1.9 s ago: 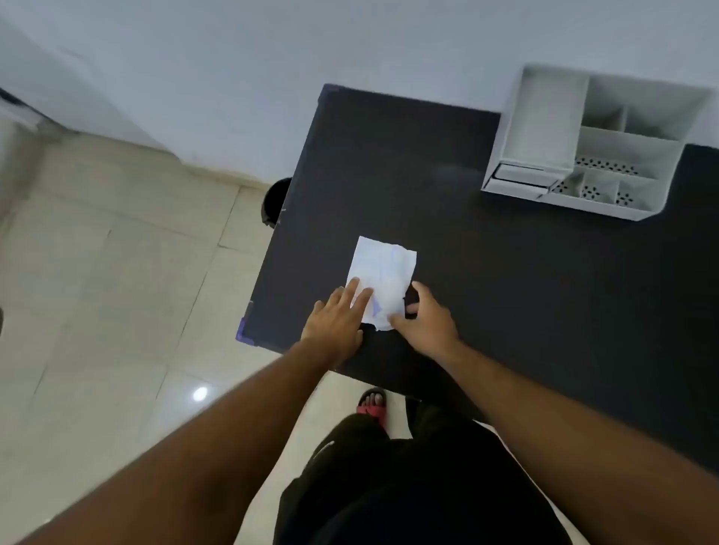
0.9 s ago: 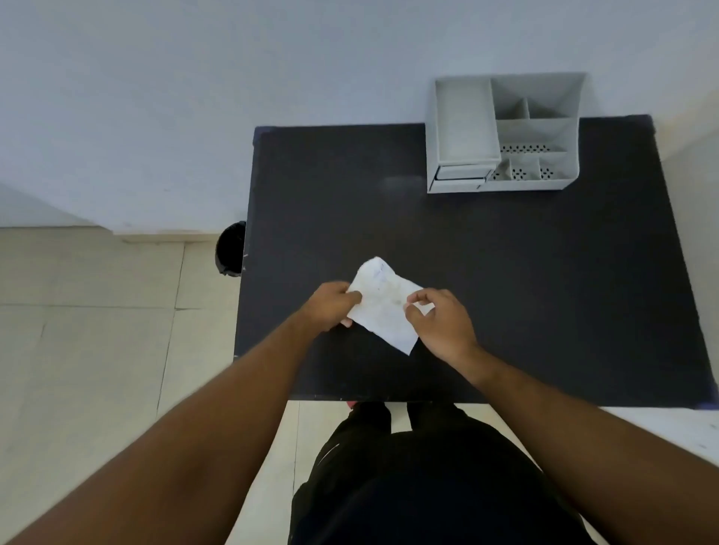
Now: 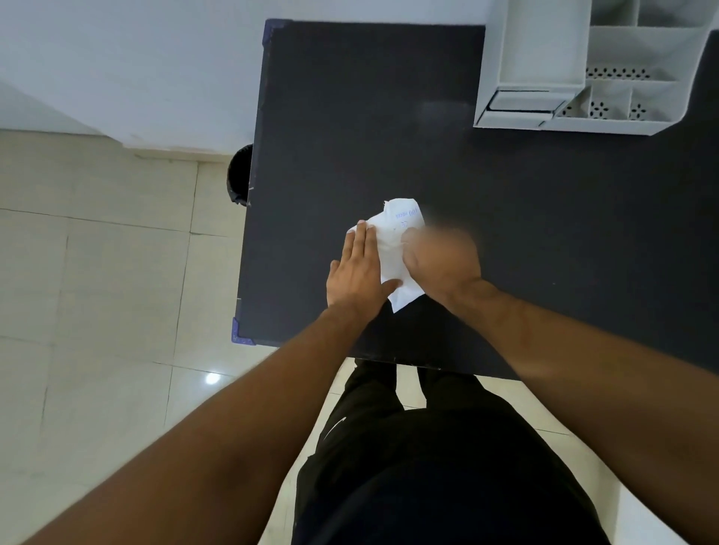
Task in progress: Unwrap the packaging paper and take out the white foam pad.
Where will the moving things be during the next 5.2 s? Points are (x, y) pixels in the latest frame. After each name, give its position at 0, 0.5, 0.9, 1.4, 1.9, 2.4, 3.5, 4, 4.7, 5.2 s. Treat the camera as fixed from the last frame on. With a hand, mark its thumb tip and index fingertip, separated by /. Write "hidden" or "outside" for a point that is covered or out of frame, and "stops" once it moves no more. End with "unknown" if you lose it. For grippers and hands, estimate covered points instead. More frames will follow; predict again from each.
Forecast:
white paper packaging envelope: (393, 252) (391, 252) (390, 252) (393, 253) (394, 255) (402, 253) (419, 256) (435, 258) (430, 221) (396, 231)
left hand: (399, 279)/(365, 225) (398, 280)/(364, 224) (394, 281)/(364, 224) (393, 284)/(366, 226) (393, 284)/(369, 228) (392, 290)/(368, 226) (445, 243)/(444, 247) (436, 234)/(432, 246) (389, 190)/(389, 180) (353, 280)/(359, 263)
right hand: (418, 254)/(420, 256) (405, 252)/(404, 245) (402, 233)/(404, 235) (407, 232)/(404, 232) (412, 231)/(410, 230) (431, 218)/(428, 218) (468, 227)/(461, 230) (495, 235)/(498, 221) (473, 174)/(469, 168) (457, 279)/(443, 272)

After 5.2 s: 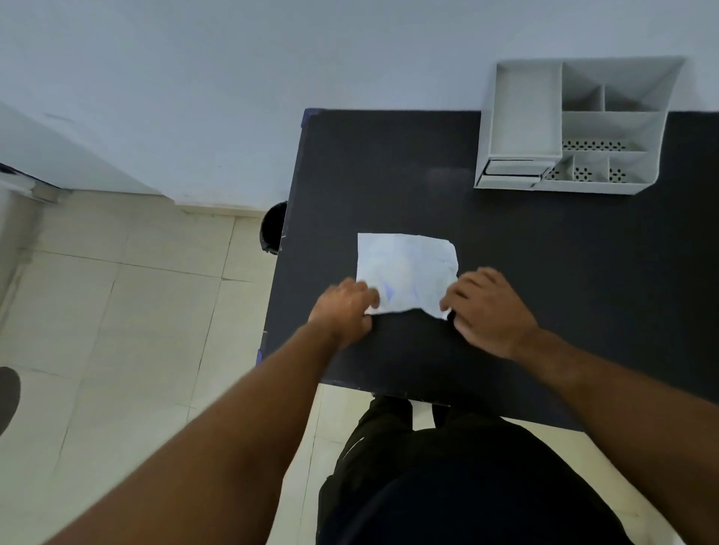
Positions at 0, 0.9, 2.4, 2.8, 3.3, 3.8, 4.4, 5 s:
white paper packaging envelope: (407, 273) (410, 276) (420, 265) (409, 267) (374, 265) (364, 264) stops
white foam pad: hidden hidden hidden (458, 242) (433, 239) (424, 245) (419, 249) (426, 254)
left hand: (368, 315)/(373, 301) (370, 266)/(364, 272) (400, 253)/(393, 259) (369, 247)/(368, 253) (325, 252)/(313, 248) (399, 282)/(386, 245) (402, 283)/(389, 236) (402, 284)/(390, 238)
right hand: (462, 316)/(449, 310) (455, 283)/(459, 288) (470, 277)/(467, 282) (467, 281)/(464, 286) (425, 265)/(426, 265) (430, 258)/(427, 267) (430, 243)/(433, 244) (424, 266)/(437, 245)

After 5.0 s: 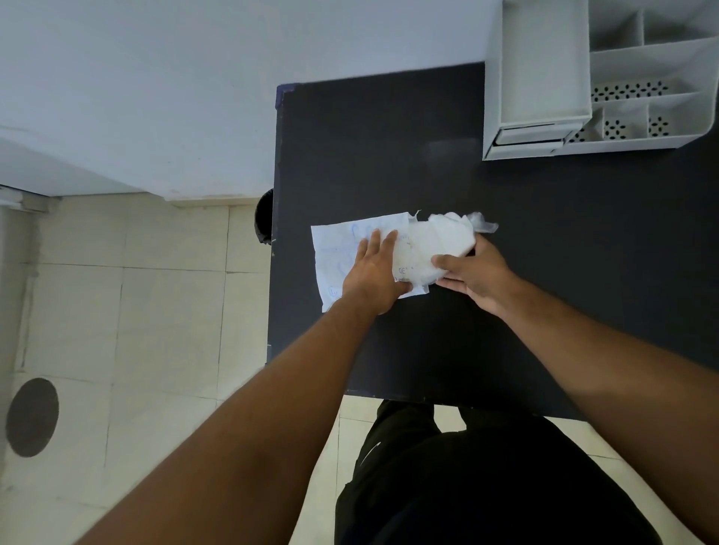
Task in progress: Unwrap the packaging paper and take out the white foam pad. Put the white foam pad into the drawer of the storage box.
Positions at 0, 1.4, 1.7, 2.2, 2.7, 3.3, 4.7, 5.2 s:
white paper packaging envelope: (362, 261) (370, 264) (364, 279) stops
white foam pad: (433, 247) (515, 246) (545, 219) (492, 195) (444, 187) (421, 199) (478, 208) (467, 220)
left hand: (409, 282)/(390, 231) (414, 289)/(400, 229) (461, 212)/(460, 225) (473, 171)/(501, 193) (416, 187)/(424, 173) (402, 205)/(412, 196) (483, 262)/(483, 212) (472, 264)/(462, 224)
right hand: (432, 262)/(445, 233) (524, 234)/(546, 209) (543, 208)/(575, 178) (494, 269)/(499, 236) (497, 259)/(491, 239) (435, 303)/(449, 213) (473, 224)/(551, 156) (472, 241)/(495, 211)

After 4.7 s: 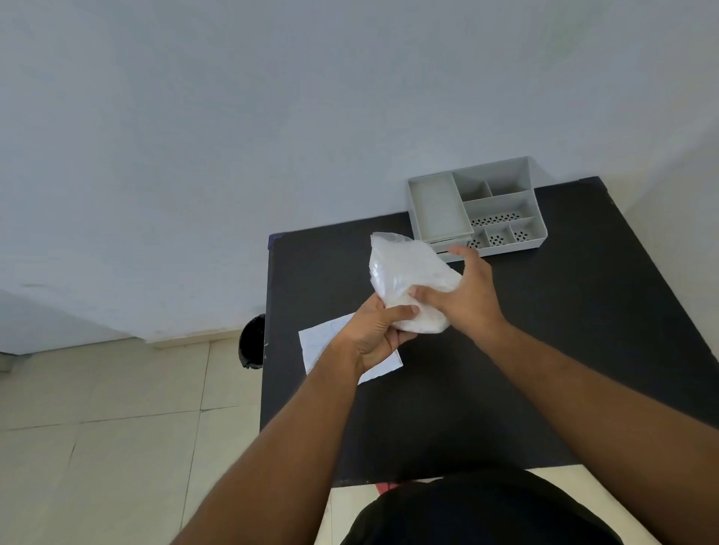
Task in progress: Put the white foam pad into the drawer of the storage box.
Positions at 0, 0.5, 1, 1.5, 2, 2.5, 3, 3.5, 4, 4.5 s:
white foam pad: (412, 281) (408, 290) (404, 304) (402, 303) (407, 315) (406, 315) (416, 321) (400, 314) (406, 312) (394, 286)
left hand: (422, 312)/(417, 285) (417, 317)/(407, 295) (409, 332)/(410, 308) (406, 330)/(398, 314) (405, 340)/(398, 323) (408, 342)/(400, 326) (412, 348)/(406, 329) (401, 326)/(394, 323) (411, 322)/(399, 311) (403, 288)/(384, 289)
right hand: (410, 289)/(446, 248) (413, 301)/(424, 283) (419, 280)/(416, 271) (426, 277)/(439, 267) (434, 287)/(444, 269) (432, 300)/(431, 301) (443, 289)/(440, 286) (410, 325)/(416, 315) (434, 312)/(430, 311) (457, 254)/(454, 256)

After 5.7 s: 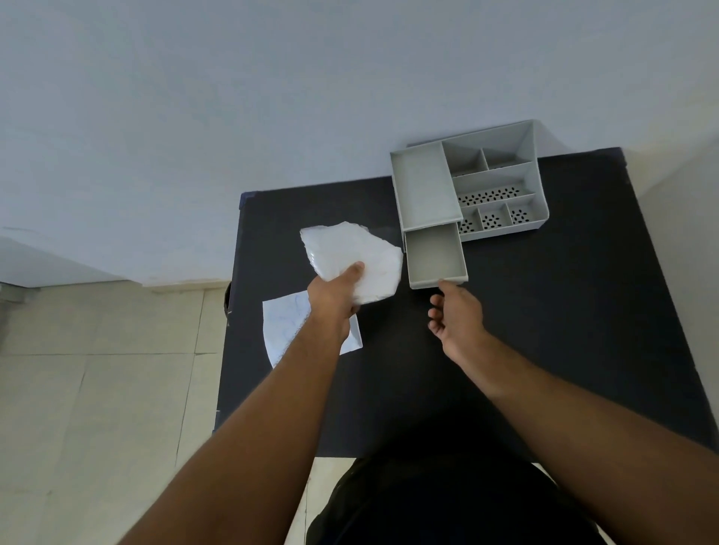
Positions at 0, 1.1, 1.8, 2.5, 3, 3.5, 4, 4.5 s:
white foam pad: (354, 262) (368, 274) (372, 265) (360, 259) (363, 248) (411, 268) (415, 260) (423, 259)
small gray storage box drawer: (435, 255) (432, 269) (404, 222) stops
left hand: (362, 264)/(344, 266) (375, 281)/(361, 277) (383, 272)/(369, 268) (369, 265)/(357, 260) (372, 255)/(359, 249) (412, 275)/(398, 268) (414, 261)/(383, 255) (420, 261)/(391, 261)
right hand: (438, 284)/(434, 287) (446, 304)/(439, 306) (457, 262)/(453, 265) (441, 213)/(449, 210) (440, 208)/(446, 213) (435, 261)/(440, 253) (441, 267)/(451, 236) (452, 261)/(457, 236)

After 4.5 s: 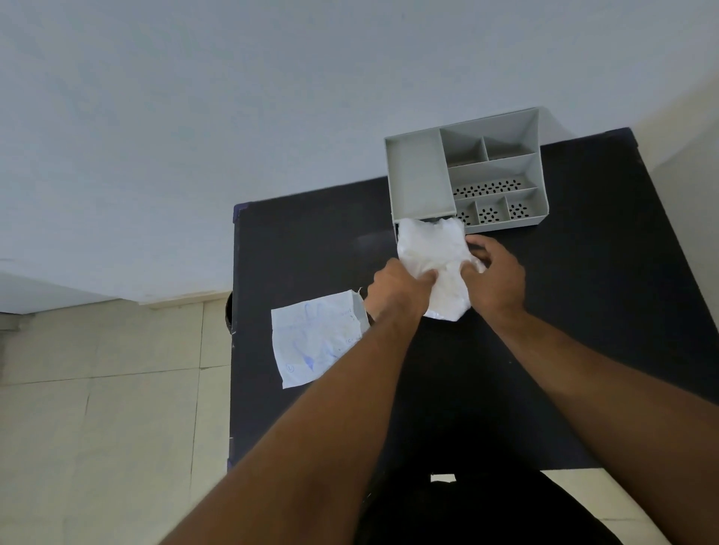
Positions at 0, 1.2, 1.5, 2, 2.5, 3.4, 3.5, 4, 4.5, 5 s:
left hand: (433, 268)/(400, 269) (435, 286)/(419, 259) (433, 285)/(417, 260) (431, 272)/(420, 247) (430, 307)/(415, 254) (431, 299)/(410, 246) (433, 300)/(413, 244) (436, 300)/(423, 238) (434, 319)/(426, 279) (427, 304)/(425, 275)
right hand: (467, 265)/(469, 237) (429, 287)/(436, 254) (424, 290)/(429, 249) (423, 279)/(431, 244) (436, 291)/(438, 262) (432, 290)/(444, 264) (431, 287)/(443, 261) (426, 275)/(435, 248) (446, 317)/(446, 286) (453, 310)/(445, 280)

